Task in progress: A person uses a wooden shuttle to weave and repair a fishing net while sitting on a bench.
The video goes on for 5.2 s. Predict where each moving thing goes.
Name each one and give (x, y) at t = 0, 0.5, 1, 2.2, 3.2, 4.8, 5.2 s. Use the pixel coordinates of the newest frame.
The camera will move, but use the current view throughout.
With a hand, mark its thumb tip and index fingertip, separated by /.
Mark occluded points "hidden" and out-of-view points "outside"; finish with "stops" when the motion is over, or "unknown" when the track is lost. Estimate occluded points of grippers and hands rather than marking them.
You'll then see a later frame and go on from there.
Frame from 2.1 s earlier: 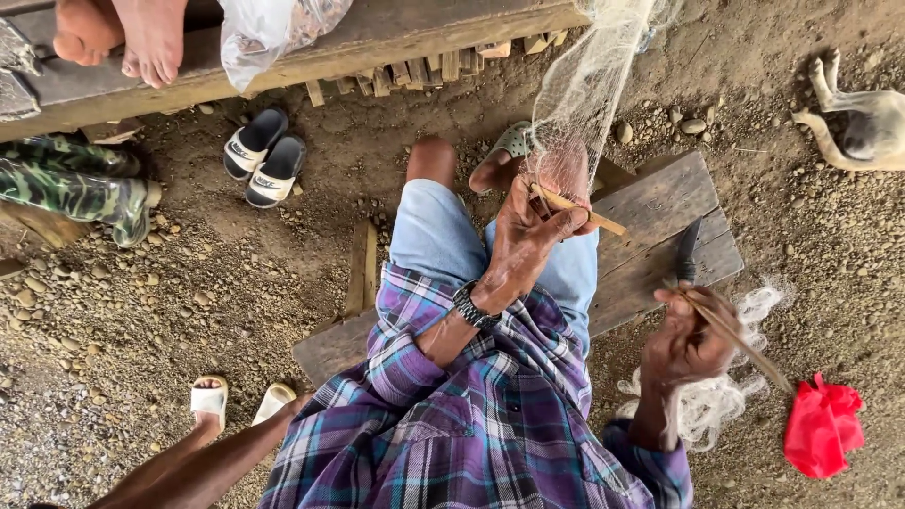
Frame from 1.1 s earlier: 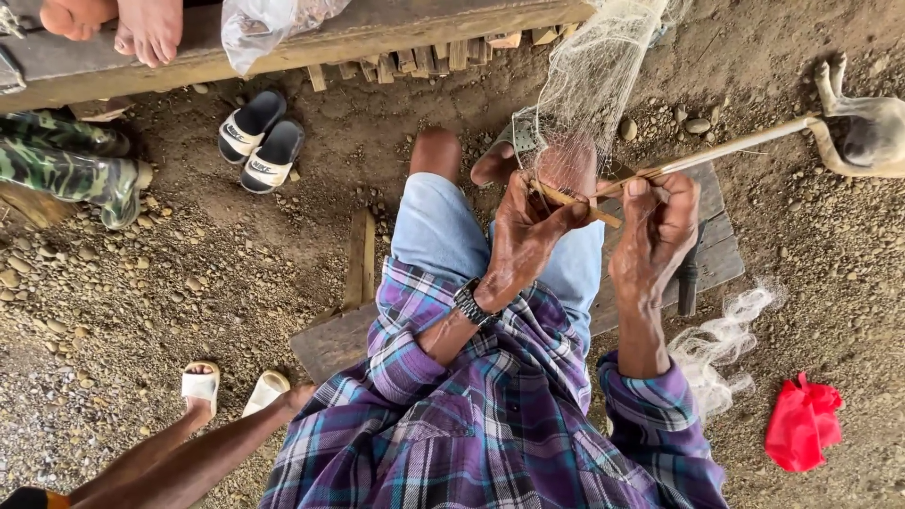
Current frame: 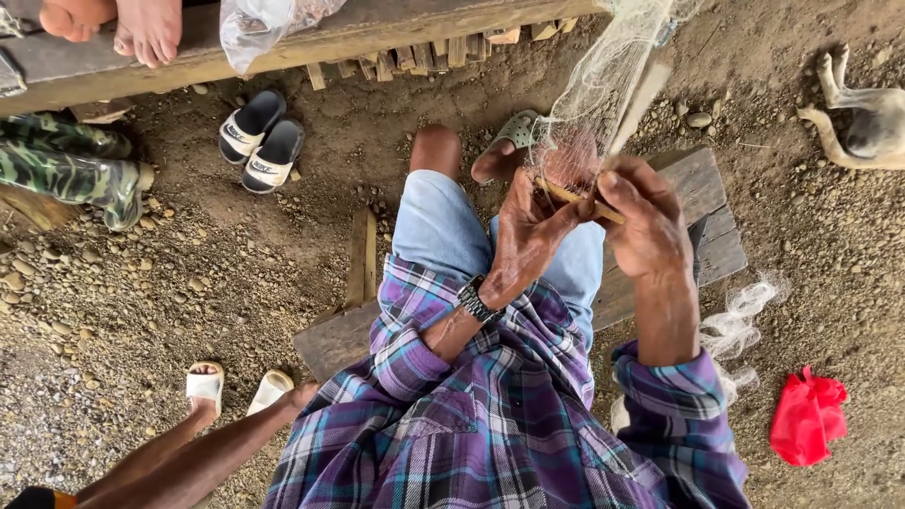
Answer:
long wooden netting shuttle: (632, 116) (586, 125) (594, 125) hidden (682, 140) (607, 308) (627, 306)
short flat wooden gauge stick: (581, 202) (571, 190) (582, 189) (629, 223) (590, 209) (592, 193) (597, 210)
white fishing net: (600, 79) (594, 75) (604, 85) (641, 92) (602, 80) (604, 75) (619, 69)
left hand: (590, 205)/(567, 180) (585, 203)/(559, 184) (590, 198)/(565, 158) (629, 224)/(609, 208) (592, 215)/(575, 180) (598, 200)/(565, 161) (596, 218)/(579, 199)
right hand: (609, 181)/(606, 181) (593, 189)/(597, 174) (597, 188)/(603, 169) (587, 349)/(585, 352) (651, 163)/(656, 156) (595, 356)/(595, 353) (601, 346)/(595, 345)

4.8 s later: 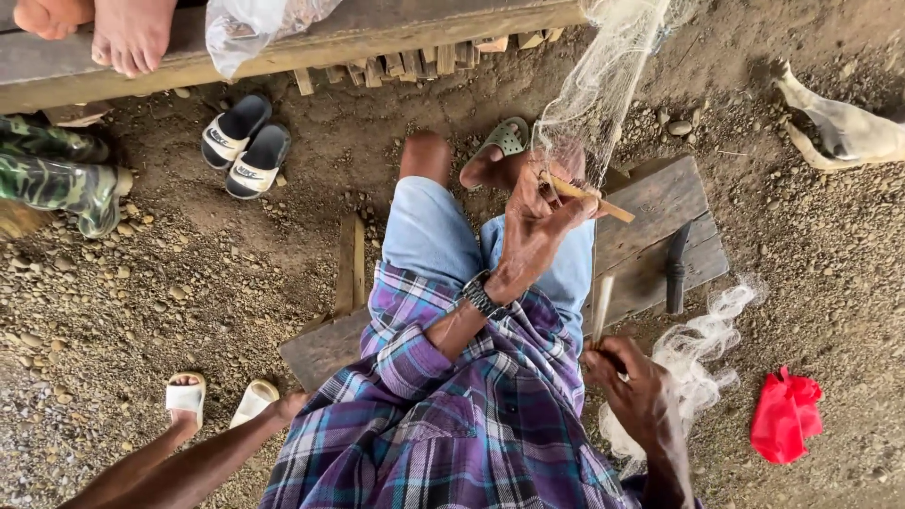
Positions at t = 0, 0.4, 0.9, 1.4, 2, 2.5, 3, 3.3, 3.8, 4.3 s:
long wooden netting shuttle: (601, 311) (619, 309) (731, 191) (723, 179) (558, 145) (544, 311) (538, 293) (572, 261) (666, 176) (659, 155)
short flat wooden gauge stick: (588, 198) (594, 215) (570, 231) (564, 218) (563, 207) (546, 185) (588, 213) (586, 220) (564, 214) (553, 208)
white fishing net: (600, 82) (615, 77) (601, 96) (588, 87) (595, 82) (560, 83) (610, 92) (607, 95) (586, 91) (572, 86)
left hand: (594, 205)/(562, 167) (593, 223)/(576, 204) (574, 232)/(560, 203) (572, 222)/(553, 196) (568, 213)/(553, 189) (560, 188)/(524, 148) (591, 219)/(570, 181) (604, 228)/(560, 167) (570, 222)/(540, 175) (577, 210)/(542, 180)
right hand: (590, 359)/(590, 356) (594, 349)/(588, 348) (695, 207)/(696, 189) (640, 197)/(651, 174) (589, 206)/(599, 179) (568, 343)/(568, 336) (536, 330)/(537, 329) (563, 317)/(560, 317) (642, 202)/(633, 206) (612, 185)/(614, 183)

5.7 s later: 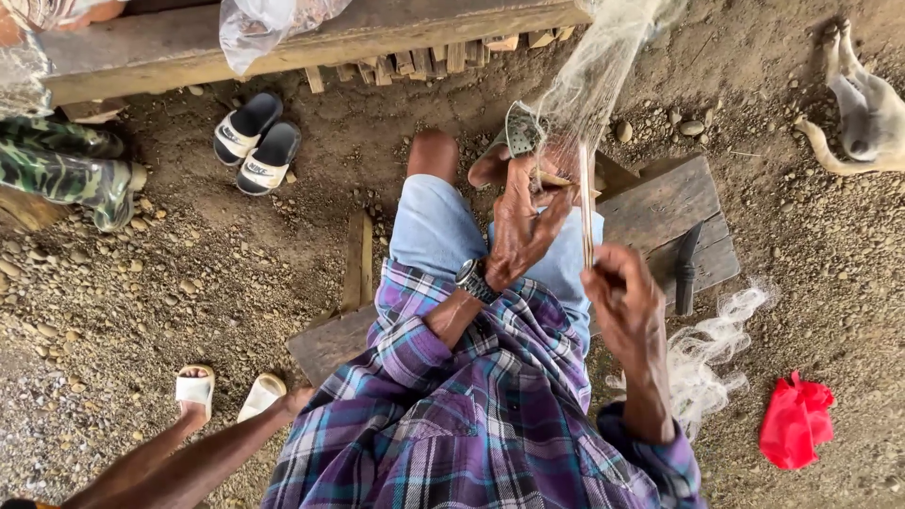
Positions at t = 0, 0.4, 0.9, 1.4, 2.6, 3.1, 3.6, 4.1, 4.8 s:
long wooden netting shuttle: (587, 209) (566, 300) (627, 247) (732, 156) (609, 143) (599, 163) (595, 289) (769, 185) (749, 201)
short flat wooden gauge stick: (566, 184) (584, 201) (601, 223) (585, 210) (570, 192) (583, 188) (583, 192) (587, 202) (587, 203)
white fishing net: (588, 78) (598, 87) (626, 99) (605, 87) (595, 79) (596, 78) (597, 80) (599, 89) (598, 89)
left hand: (571, 190)/(550, 170) (601, 205)/(572, 177) (618, 234)/(576, 158) (591, 220)/(570, 189) (588, 202)/(564, 176) (583, 191)/(556, 166) (557, 199)/(570, 197) (597, 207)/(572, 193) (600, 213)/(559, 203)
right hand: (585, 270)/(598, 247) (568, 335)/(571, 331) (596, 317)/(597, 318) (668, 203)/(663, 190) (575, 223)/(602, 180) (594, 250)/(606, 253) (594, 361)/(591, 351) (697, 263)/(691, 248) (710, 278)/(697, 245)

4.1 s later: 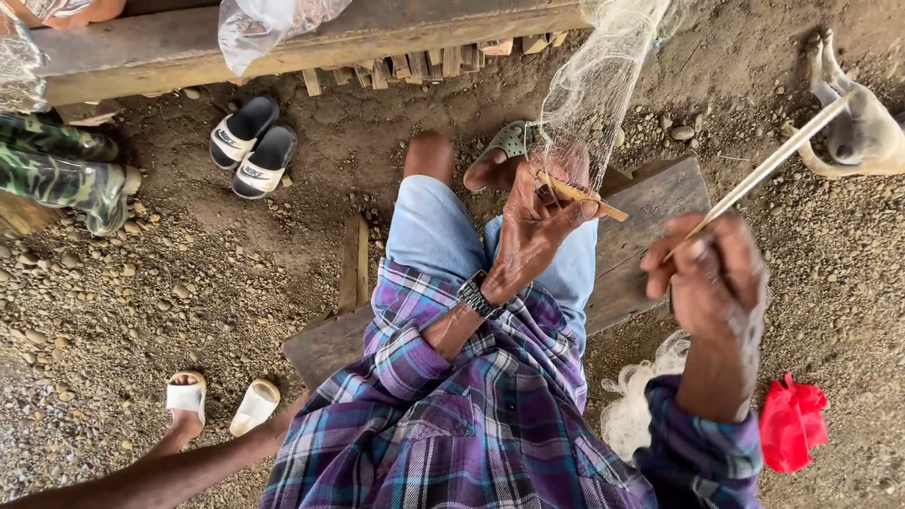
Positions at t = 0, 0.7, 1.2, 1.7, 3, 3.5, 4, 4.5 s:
long wooden netting shuttle: (759, 174) (741, 189) (810, 109) (554, 327) (709, 161) (604, 130) (569, 209) (543, 285)
short flat wooden gauge stick: (583, 197) (583, 196) (572, 191) (601, 228) (559, 207) (556, 194) (527, 170) (556, 185)
white fishing net: (594, 85) (593, 84) (579, 78) (620, 108) (584, 82) (584, 79) (558, 73) (568, 87)
left hand: (593, 201)/(568, 188) (596, 206)/(556, 197) (582, 201)/(551, 181) (611, 236)/(589, 202) (571, 219)/(549, 183) (569, 205)/(550, 170) (546, 168)/(537, 146) (543, 175)/(540, 164)
right hand: (691, 252)/(685, 237) (705, 266)/(691, 235) (759, 213)/(749, 185) (562, 357)/(561, 361) (645, 189)/(650, 168) (593, 191)/(597, 182) (589, 262)/(586, 244) (531, 322)/(538, 317)

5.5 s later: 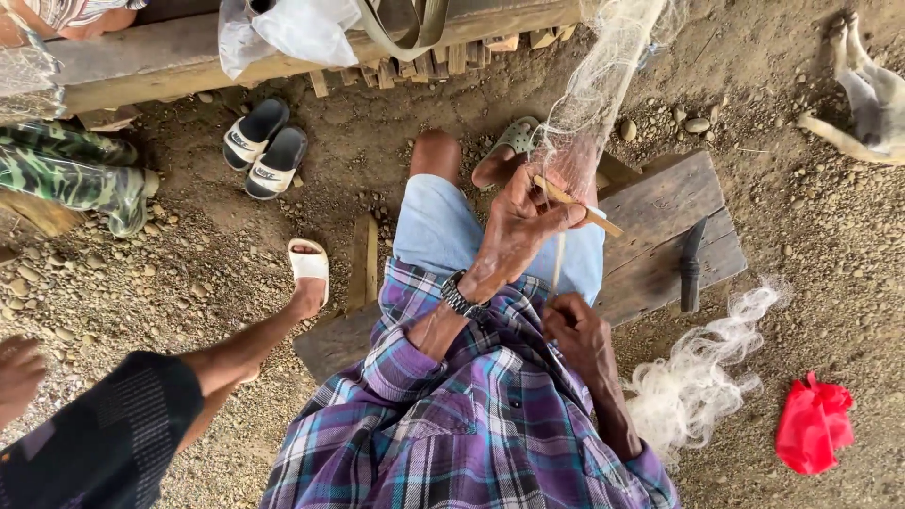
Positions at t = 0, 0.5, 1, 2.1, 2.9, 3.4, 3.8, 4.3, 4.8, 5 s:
long wooden netting shuttle: (557, 266) (544, 297) (713, 258) (674, 144) (582, 119) (583, 130) (575, 233) (561, 281) (542, 278) (539, 278)
short flat wooden gauge stick: (577, 205) (551, 186) (554, 197) (545, 191) (547, 193) (559, 190) (553, 182) (572, 204) (579, 214) (581, 218)
white fishing net: (594, 88) (553, 86) (564, 89) (563, 76) (567, 74) (582, 75) (586, 81) (589, 92) (604, 96) (607, 95)
left hand: (578, 210)/(564, 178) (554, 189)/(536, 167) (558, 205)/(529, 162) (563, 197)/(536, 184) (564, 198)/(543, 171) (570, 195)/(544, 139) (558, 188)/(550, 150) (576, 210)/(559, 184) (564, 211)/(566, 180) (569, 214)/(572, 195)
right hand: (545, 312)/(548, 310) (553, 345)/(552, 344) (634, 280)/(639, 275) (612, 170)/(619, 169) (572, 179)/(570, 164) (577, 203)/(592, 174) (566, 285)/(573, 279) (539, 318)/(533, 324) (527, 319)/(524, 325) (525, 317)/(521, 324)

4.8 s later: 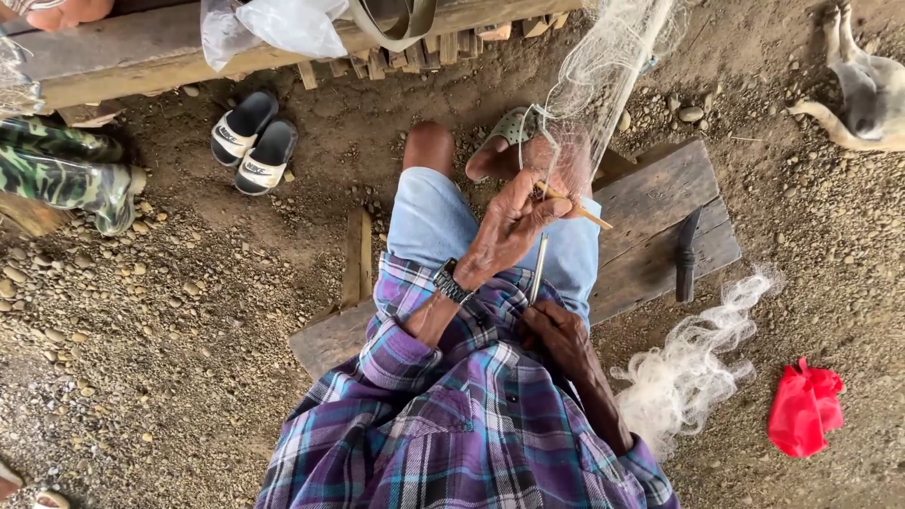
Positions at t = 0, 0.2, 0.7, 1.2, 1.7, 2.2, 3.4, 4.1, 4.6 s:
long wooden netting shuttle: (537, 271) (535, 271) (539, 272) (536, 272) (594, 234) (675, 129) (597, 126) (590, 166) (578, 264)
short flat wooden gauge stick: (574, 206) (577, 210) (576, 219) (584, 218) (572, 208) (569, 207) (555, 174) (582, 166) (575, 181)
white fishing net: (600, 85) (602, 84) (605, 88) (615, 74) (588, 69) (585, 71) (584, 56) (593, 51) (584, 60)
left hand: (560, 204)/(561, 172) (564, 207)/(568, 187) (564, 214)/(566, 200) (574, 211)/(575, 190) (565, 217)/(555, 190) (569, 214)/(556, 190) (573, 182)/(557, 162) (586, 170)/(561, 139) (557, 183)/(554, 166)
right hand: (524, 313)/(521, 319) (521, 311)/(517, 318) (524, 310)/(519, 319) (527, 309)/(523, 319) (562, 280)/(562, 279) (639, 165)/(637, 154) (556, 214)/(593, 163) (577, 244)/(583, 255) (574, 340)/(572, 339)

